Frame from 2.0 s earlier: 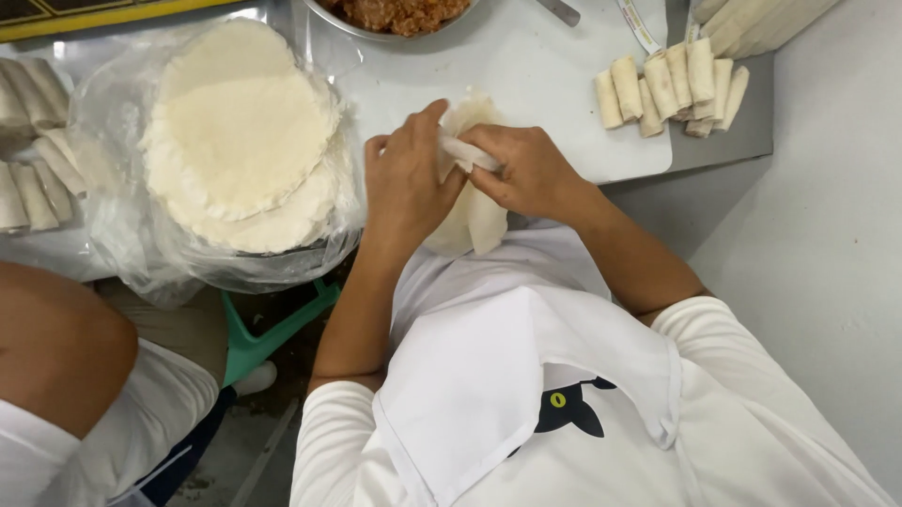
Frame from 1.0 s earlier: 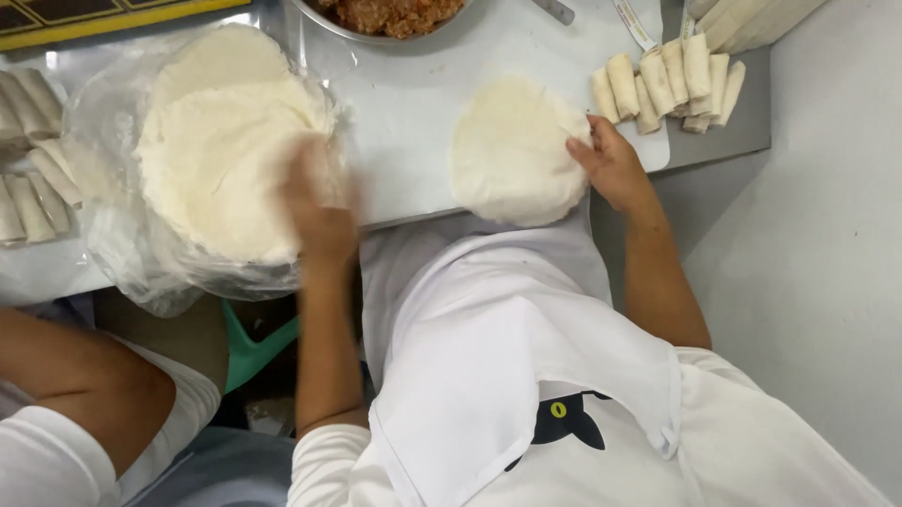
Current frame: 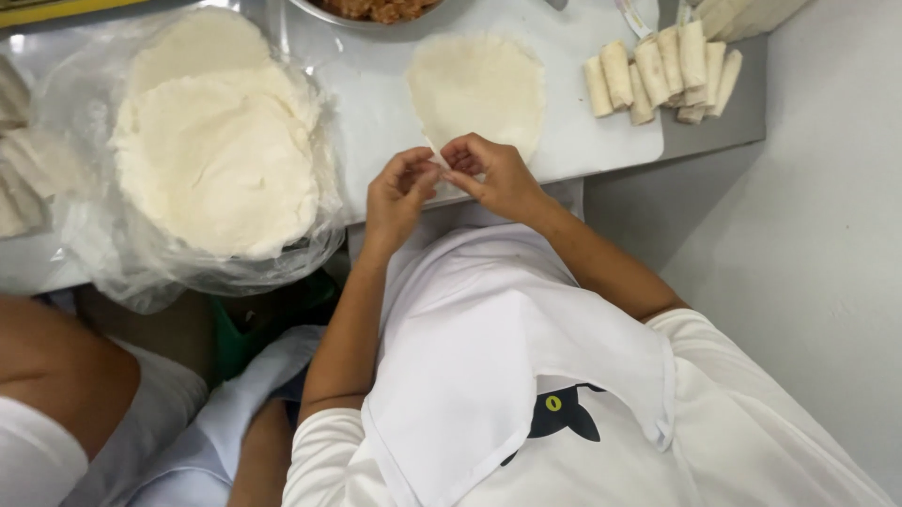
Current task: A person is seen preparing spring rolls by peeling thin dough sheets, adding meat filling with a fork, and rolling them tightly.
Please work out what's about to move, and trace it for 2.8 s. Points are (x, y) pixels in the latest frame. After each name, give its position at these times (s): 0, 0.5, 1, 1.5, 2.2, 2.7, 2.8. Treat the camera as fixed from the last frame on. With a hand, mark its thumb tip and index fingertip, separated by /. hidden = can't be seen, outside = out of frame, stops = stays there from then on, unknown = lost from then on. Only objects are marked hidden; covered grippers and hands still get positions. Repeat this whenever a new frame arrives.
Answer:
thin round spring roll wrapper: (476, 107) (471, 115) (463, 137) (465, 168) (478, 123) (479, 143) (487, 160)
thin round spring roll wrapper: hidden hidden hidden hidden (361, 144) (390, 162) (400, 185)
left hand: (433, 172)/(430, 153) (443, 171)/(427, 142) (418, 163)/(423, 146) (438, 147)/(439, 138) (304, 132)/(264, 109) (397, 200)/(405, 187) (367, 184)/(374, 171)
right hand: (446, 178)/(443, 151) (448, 161)/(440, 148) (467, 120)/(469, 115) (464, 161)/(466, 133) (508, 86)/(516, 76) (510, 156)/(504, 155) (521, 128)/(514, 125)

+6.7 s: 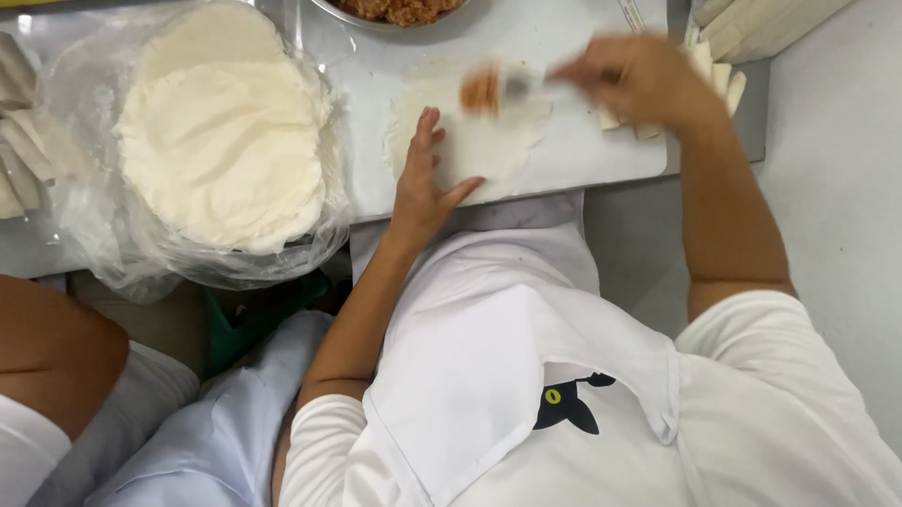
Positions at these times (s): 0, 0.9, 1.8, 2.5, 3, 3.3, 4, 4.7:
thin round spring roll wrapper: (468, 130) (468, 130) (470, 108) (488, 103) (467, 103) (473, 134) stops
metal fork: (533, 85) hidden hidden outside stops
left hand: (478, 181)/(440, 118) (469, 204)/(481, 170) (444, 153)/(447, 144) (466, 161)/(479, 140) (462, 154)/(473, 134) (458, 185)/(481, 171) (462, 187)/(475, 172) (464, 176)/(463, 166)

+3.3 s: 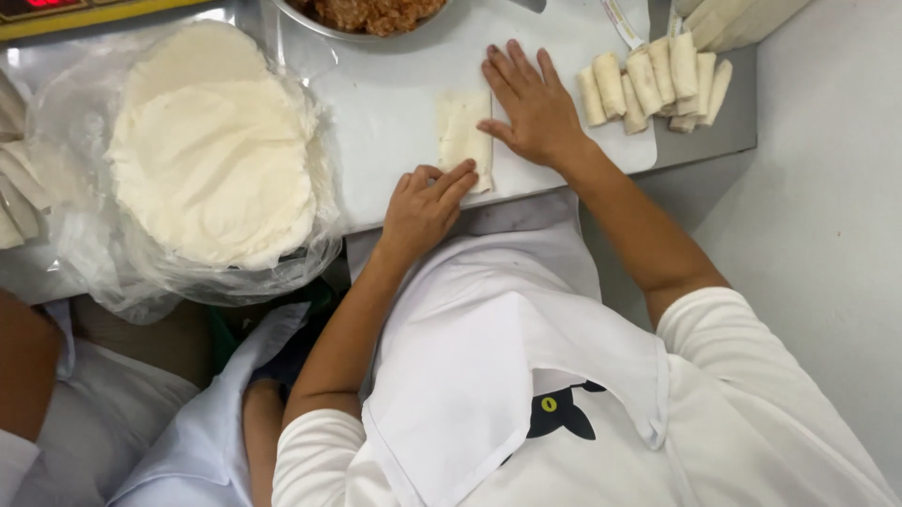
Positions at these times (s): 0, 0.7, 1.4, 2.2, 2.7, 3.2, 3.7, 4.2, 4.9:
thin round spring roll wrapper: (464, 141) (465, 142) (463, 136) (469, 121) (468, 120) (478, 86) (644, 133) (648, 73) (648, 73)
thin round spring roll wrapper: (214, 172) (214, 172) (214, 172) (214, 172) (214, 172) (214, 172) (214, 172) (225, 160) (501, 74)
left hand: (452, 190)/(475, 175) (456, 193)/(468, 177) (458, 181)/(457, 171) (467, 152)/(467, 144) (450, 141)/(456, 129) (452, 114)/(460, 85) (352, 157)/(332, 133) (290, 135)/(295, 137) (440, 92)/(447, 75)
right hand: (476, 142)/(473, 75) (484, 139)/(487, 87) (481, 184)/(476, 169) (470, 162)/(470, 134) (479, 141)/(478, 131) (472, 116)/(474, 74) (597, 131)/(609, 117) (521, 142)/(525, 100) (544, 78)/(577, 30)

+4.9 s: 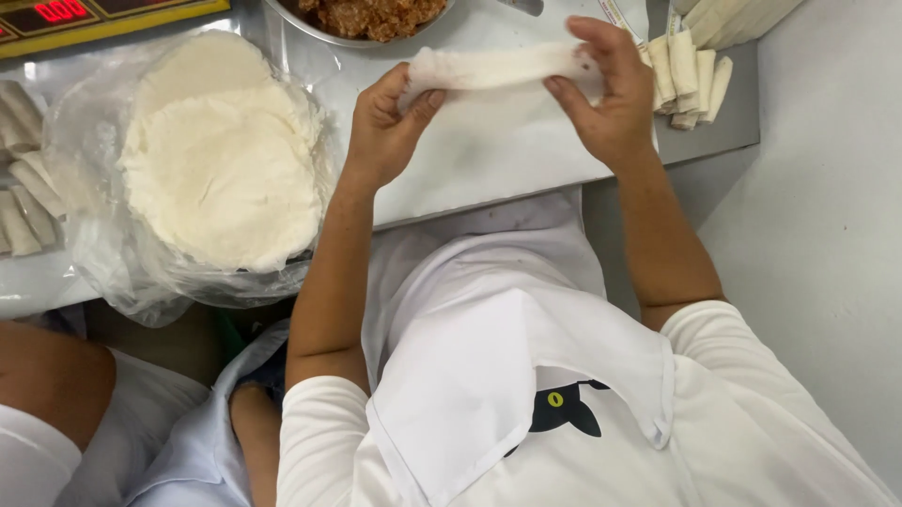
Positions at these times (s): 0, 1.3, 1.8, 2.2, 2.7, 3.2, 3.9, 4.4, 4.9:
thin round spring roll wrapper: (496, 77) (469, 123) (471, 124) (471, 124) (471, 124) (480, 106) (463, 107) (467, 108) (479, 109)
metal fork: (523, 3) hidden hidden hidden (525, 141) outside outside stops
left hand: (437, 97)/(444, 80) (475, 211)/(482, 161) (478, 209)/(490, 192) (477, 210)/(484, 200) (469, 191)/(478, 191) (462, 128)/(460, 104) (483, 170)/(472, 156) (427, 177)/(428, 165) (468, 174)/(473, 149)

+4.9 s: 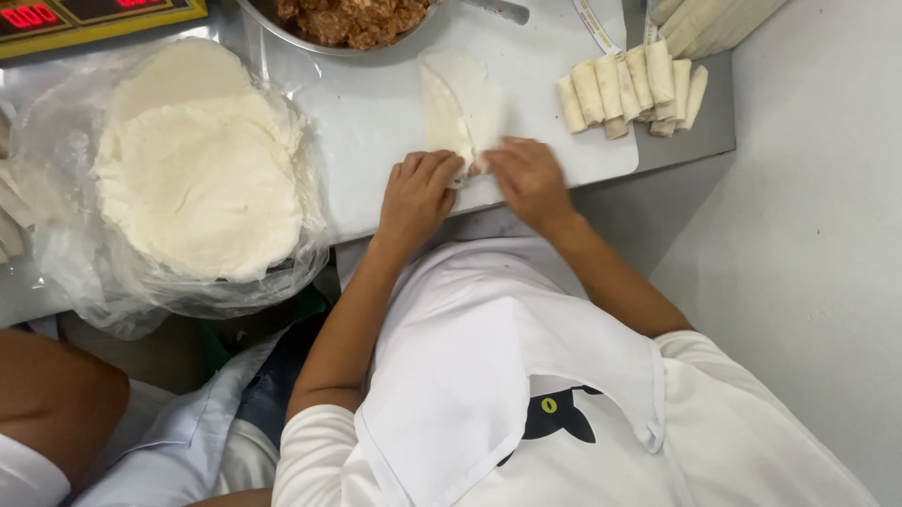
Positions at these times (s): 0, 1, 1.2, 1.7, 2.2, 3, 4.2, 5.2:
thin round spring roll wrapper: (462, 117) (449, 144) (452, 138) (449, 120) (450, 126) (449, 103) (661, 65) (625, 82)
layered bunch of round wrappers: (200, 187) (200, 187) (200, 187) (200, 187) (200, 187) (200, 187) (203, 180) (416, 171)
left hand: (452, 181)/(457, 156) (437, 198)/(457, 178) (444, 202)/(449, 179) (454, 166)/(451, 163) (450, 162)/(452, 150) (433, 137)/(439, 107) (258, 169)/(230, 153) (391, 161)/(382, 121)
right hand: (490, 169)/(482, 157) (437, 110)/(433, 47) (482, 161)/(479, 112) (462, 167)/(456, 158) (457, 167)/(460, 145) (458, 132)/(455, 94) (625, 82)/(654, 67) (430, 140)/(454, 99)

